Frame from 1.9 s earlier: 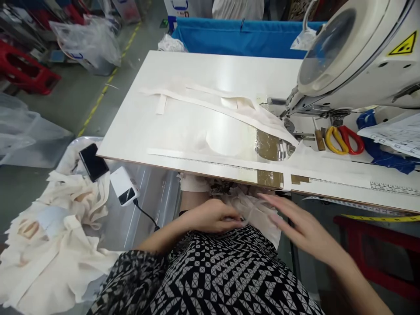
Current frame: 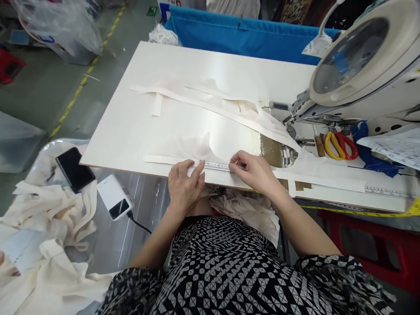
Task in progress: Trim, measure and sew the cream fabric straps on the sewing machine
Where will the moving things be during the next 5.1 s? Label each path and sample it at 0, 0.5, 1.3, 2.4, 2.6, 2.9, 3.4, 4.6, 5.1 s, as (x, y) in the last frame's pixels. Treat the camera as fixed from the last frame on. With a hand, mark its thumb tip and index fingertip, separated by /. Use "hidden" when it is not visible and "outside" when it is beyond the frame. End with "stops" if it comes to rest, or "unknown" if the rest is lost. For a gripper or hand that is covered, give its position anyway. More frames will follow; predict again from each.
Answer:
yellow and white tape measure: (312, 204) (326, 202) (322, 202) (334, 205) (325, 203) (335, 207) (337, 206) (334, 208) (345, 208)
cream fabric strap: (276, 173) (276, 173) (276, 173) (276, 173) (276, 173) (276, 173) (276, 173) (276, 173) (234, 169)
left hand: (202, 174)/(204, 161) (209, 178)/(213, 157) (216, 183)/(219, 167) (228, 188)/(233, 171) (226, 188)/(231, 171) (222, 187)/(227, 170) (219, 185)/(223, 169) (204, 179)/(208, 165) (207, 182)/(210, 165)
right hand: (232, 165)/(232, 166) (218, 163)/(217, 163) (248, 169)/(247, 170) (245, 170)/(244, 172) (256, 173)/(255, 175) (265, 176)/(263, 177) (262, 175)/(259, 175) (276, 190)/(270, 180) (212, 179)/(210, 164)

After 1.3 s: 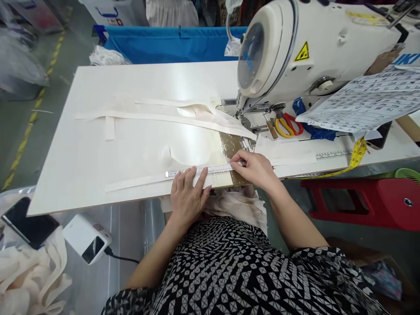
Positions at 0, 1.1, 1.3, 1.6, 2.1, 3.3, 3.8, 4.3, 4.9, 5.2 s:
yellow and white tape measure: (295, 177) (305, 176) (299, 177) (307, 177) (308, 176) (309, 178) (316, 176) stops
left hand: (208, 185)/(207, 168) (221, 186)/(220, 169) (219, 187)/(219, 170) (215, 187)/(215, 170) (211, 186)/(211, 170) (195, 185)/(195, 170) (199, 187)/(198, 170) (190, 187)/(189, 167) (204, 186)/(204, 168) (210, 188)/(210, 169)
right hand: (234, 163)/(233, 165) (231, 165)/(231, 167) (241, 165)/(241, 166) (251, 165)/(249, 166) (248, 165)/(245, 165) (263, 175)/(256, 168) (203, 183)/(197, 169) (192, 186)/(184, 173) (218, 185)/(212, 169) (213, 189)/(205, 173)

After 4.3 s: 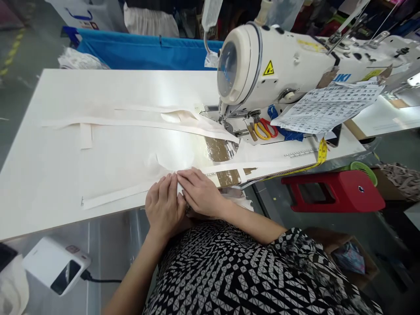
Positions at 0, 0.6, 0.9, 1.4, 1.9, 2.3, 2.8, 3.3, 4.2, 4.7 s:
cream fabric strap: (200, 171) (204, 174) (213, 172) (204, 172) (200, 172) (194, 173) (204, 173) stops
left hand: (179, 193)/(177, 172) (193, 191)/(193, 173) (200, 192)/(198, 173) (197, 191)/(197, 174) (191, 190)/(191, 170) (158, 193)/(149, 173) (241, 188)/(242, 169) (243, 184)/(245, 165) (214, 179)/(216, 157) (139, 191)/(126, 172)
right hand: (182, 191)/(173, 178) (207, 189)/(200, 173) (203, 193)/(194, 177) (208, 190)/(203, 172) (213, 186)/(202, 172) (231, 179)/(226, 165) (245, 186)/(244, 167) unknown

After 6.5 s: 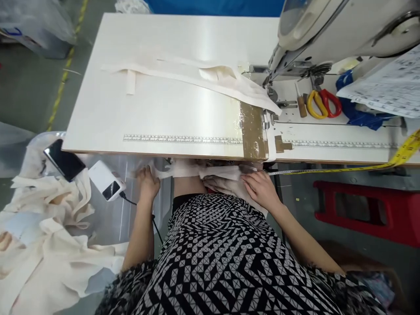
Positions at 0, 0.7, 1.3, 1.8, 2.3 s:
cream fabric strap: hidden (241, 185) (243, 191) (235, 186) (240, 143)
left hand: (156, 173)/(152, 164) (235, 186)/(243, 179) (243, 180)/(250, 183) (184, 180)/(186, 182) (147, 140)/(156, 135)
right hand: (245, 184)/(240, 180) (247, 184)/(244, 186) (251, 180)/(239, 172) (290, 182)/(283, 188) (310, 153)/(302, 146)

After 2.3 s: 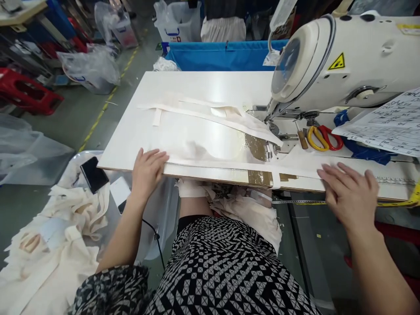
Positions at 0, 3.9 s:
cream fabric strap: (249, 166) (216, 201)
left hand: (161, 158)/(169, 154) (168, 194)/(169, 185)
right hand: (328, 181)/(317, 173) (241, 223)/(243, 222)

